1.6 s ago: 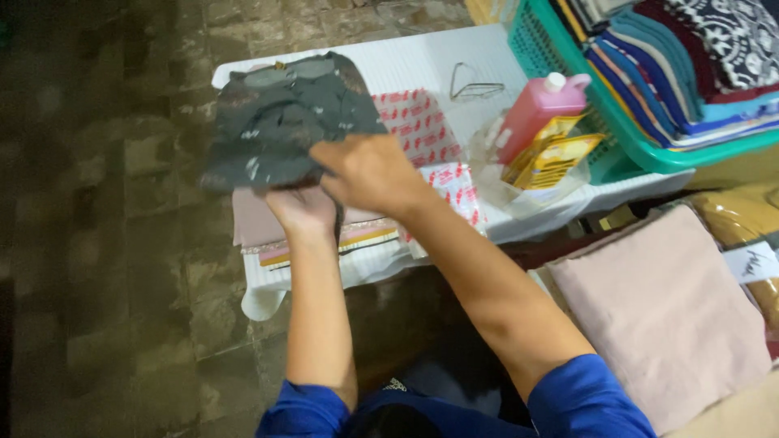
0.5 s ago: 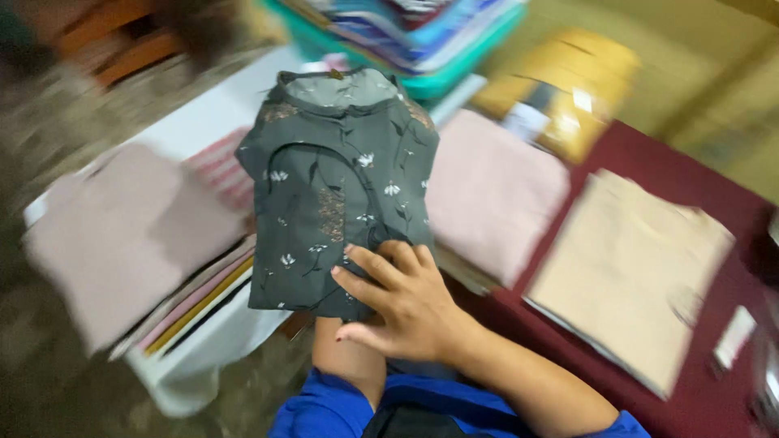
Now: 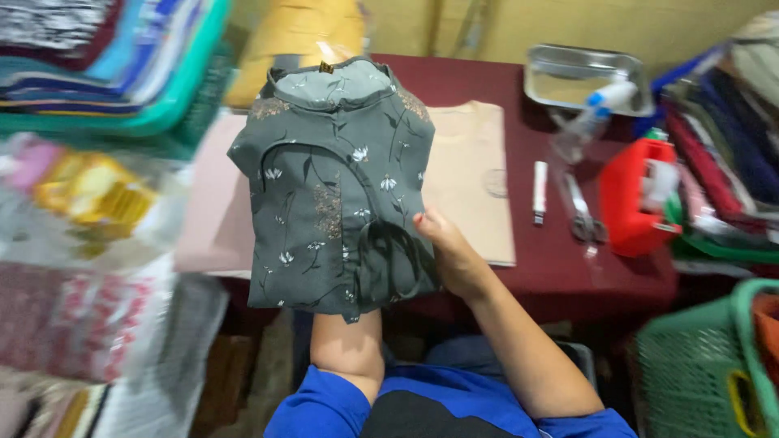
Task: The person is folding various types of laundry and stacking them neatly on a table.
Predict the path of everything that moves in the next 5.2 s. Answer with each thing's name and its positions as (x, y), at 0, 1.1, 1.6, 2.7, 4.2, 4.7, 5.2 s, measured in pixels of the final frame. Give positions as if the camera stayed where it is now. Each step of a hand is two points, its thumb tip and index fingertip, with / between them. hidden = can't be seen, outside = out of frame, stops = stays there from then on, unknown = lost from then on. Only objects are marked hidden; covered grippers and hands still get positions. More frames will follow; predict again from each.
dark green floral blouse: (338, 192) (484, 145) (483, 148) (488, 155) (487, 149) stops
left hand: (262, 228)/(288, 209) (384, 110)/(404, 110) (449, 72)/(462, 79) (441, 195)/(418, 166) (430, 193)/(417, 177) stops
right hand: (419, 216)/(403, 190) (524, 171)/(518, 161) (522, 177)/(515, 170) (549, 208)/(553, 208) (559, 210)/(556, 210) (549, 197)/(552, 196) (551, 200)/(558, 186)

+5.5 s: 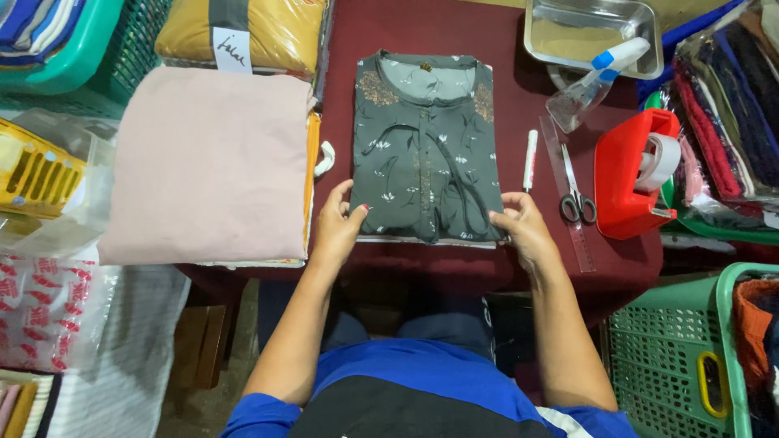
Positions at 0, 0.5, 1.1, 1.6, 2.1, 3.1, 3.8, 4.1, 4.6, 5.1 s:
dark green floral blouse: (426, 148) (427, 147) (428, 151) (425, 157) (424, 159) (425, 158) (422, 157) (423, 161) (436, 143) (444, 150)
left hand: (365, 208)/(351, 182) (367, 208)/(353, 182) (368, 208)/(352, 179) (395, 210)/(386, 178) (440, 246)/(442, 213) (446, 251)/(447, 215) (446, 250)/(447, 215) (446, 251)/(446, 214) (378, 226)/(381, 199) (372, 236)/(376, 224)
right hand: (489, 212)/(497, 199) (487, 213)/(495, 197) (484, 218)/(496, 204) (486, 206)/(497, 194) (482, 136)/(494, 124) (470, 84)/(478, 69) (473, 84)/(481, 77) (476, 92)/(485, 71) (523, 135)/(527, 125) (511, 247)/(507, 228)

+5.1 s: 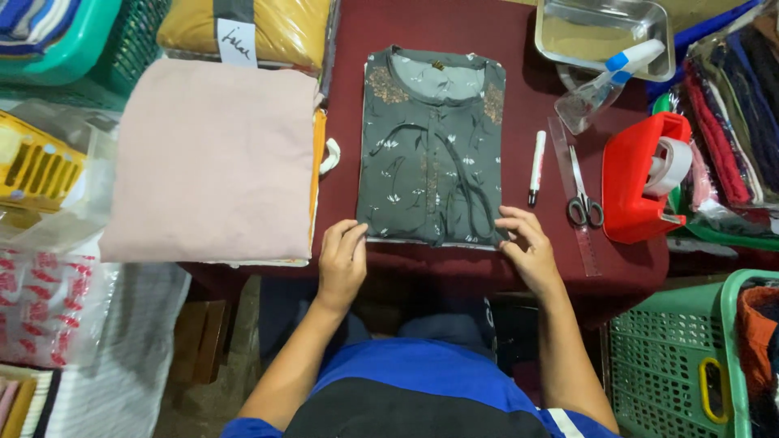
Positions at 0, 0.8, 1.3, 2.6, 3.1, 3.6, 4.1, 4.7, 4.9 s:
left hand: (359, 237)/(362, 226) (353, 226)/(351, 213) (351, 230)/(354, 218) (353, 233)/(356, 222) (352, 233)/(355, 222) (454, 226)/(441, 183) (422, 155)/(423, 137) (405, 173)/(411, 156) (384, 203)/(394, 184)
right hand: (502, 246)/(496, 227) (491, 186)/(496, 172) (451, 181)/(439, 162) (431, 109)/(433, 100) (432, 104)/(427, 100) (506, 176)/(504, 168) (463, 207)/(472, 178) (468, 133)/(457, 114) (442, 161)/(443, 137)

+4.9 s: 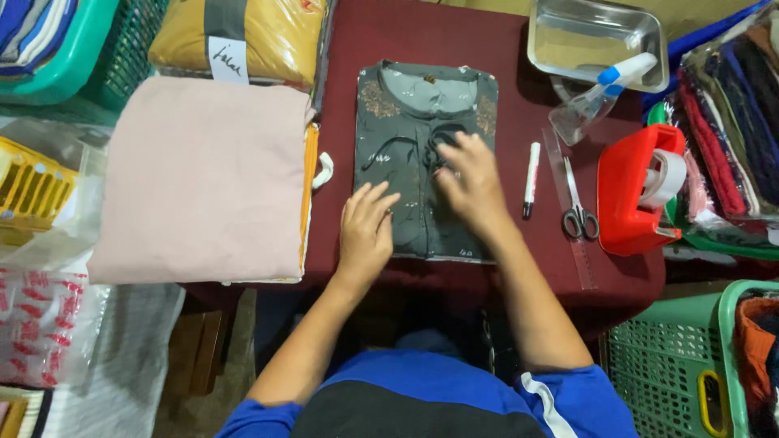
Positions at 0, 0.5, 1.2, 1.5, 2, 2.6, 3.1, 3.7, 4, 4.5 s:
pale pink button-up shirt: hidden hidden outside outside outside outside outside outside outside (202, 175)
left hand: (386, 214)/(396, 195) (348, 306)/(360, 299) outside outside outside outside outside outside outside (143, 237)/(148, 208)
right hand: (445, 172)/(446, 148) (408, 178)/(412, 148) (57, 395)/(0, 405) outside outside outside outside outside outside (299, 178)/(283, 157)

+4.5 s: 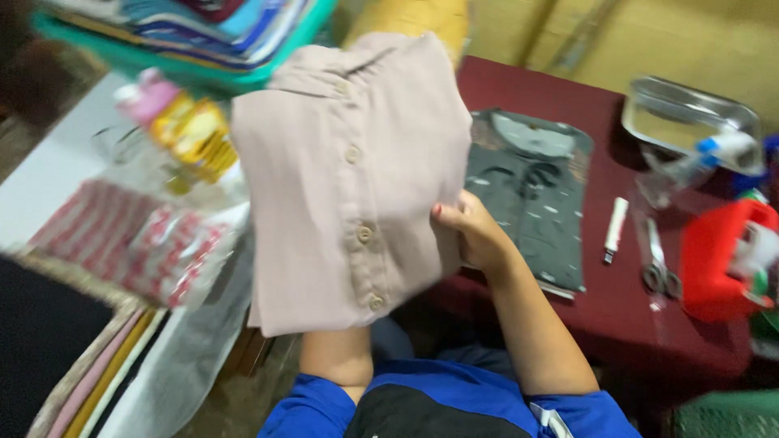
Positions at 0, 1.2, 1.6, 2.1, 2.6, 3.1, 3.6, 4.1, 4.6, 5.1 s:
pale pink button-up shirt: (353, 189) (579, 134) (580, 125) (581, 138) (590, 131) (588, 130) (590, 127) (591, 130) (602, 120) (602, 120)
white marker pen: (615, 229) (615, 229) (615, 229) (615, 229) (615, 229) (615, 229) (615, 229) (615, 229) (670, 182) (688, 189)
left hand: (288, 228)/(294, 205) (539, 104)/(528, 86) (522, 139)/(507, 120) (516, 162)/(486, 135) (518, 160)/(496, 131) (513, 168)/(497, 145) (510, 170)/(496, 146) (510, 174)/(498, 145) (616, 187)/(616, 145) (596, 191)/(600, 158)
right hand: (438, 209)/(419, 188) (609, 186)/(608, 180) (617, 171)/(612, 164) (619, 180)/(619, 179) (626, 180)/(630, 176) (631, 181)/(633, 169) (628, 181)/(639, 166) (625, 185)/(655, 173) (680, 168)/(687, 159) (678, 212)/(681, 199)

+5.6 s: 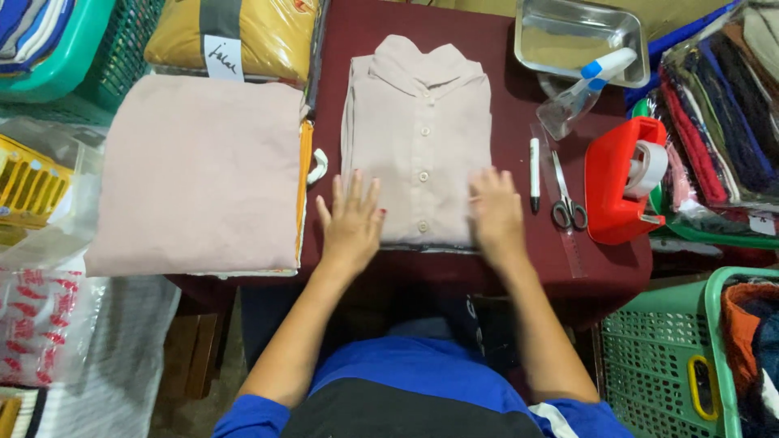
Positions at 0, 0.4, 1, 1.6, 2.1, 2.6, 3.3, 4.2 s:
left hand: (381, 212)/(375, 180) (349, 218)/(346, 192) (348, 224)/(343, 196) (348, 232)/(340, 202) (361, 294)/(376, 279) (238, 342)/(241, 330) outside outside
right hand: (468, 202)/(472, 174) (501, 216)/(497, 205) (505, 218)/(505, 203) (503, 210)/(510, 194) (378, 208)/(389, 168) (314, 202)/(306, 162) outside outside

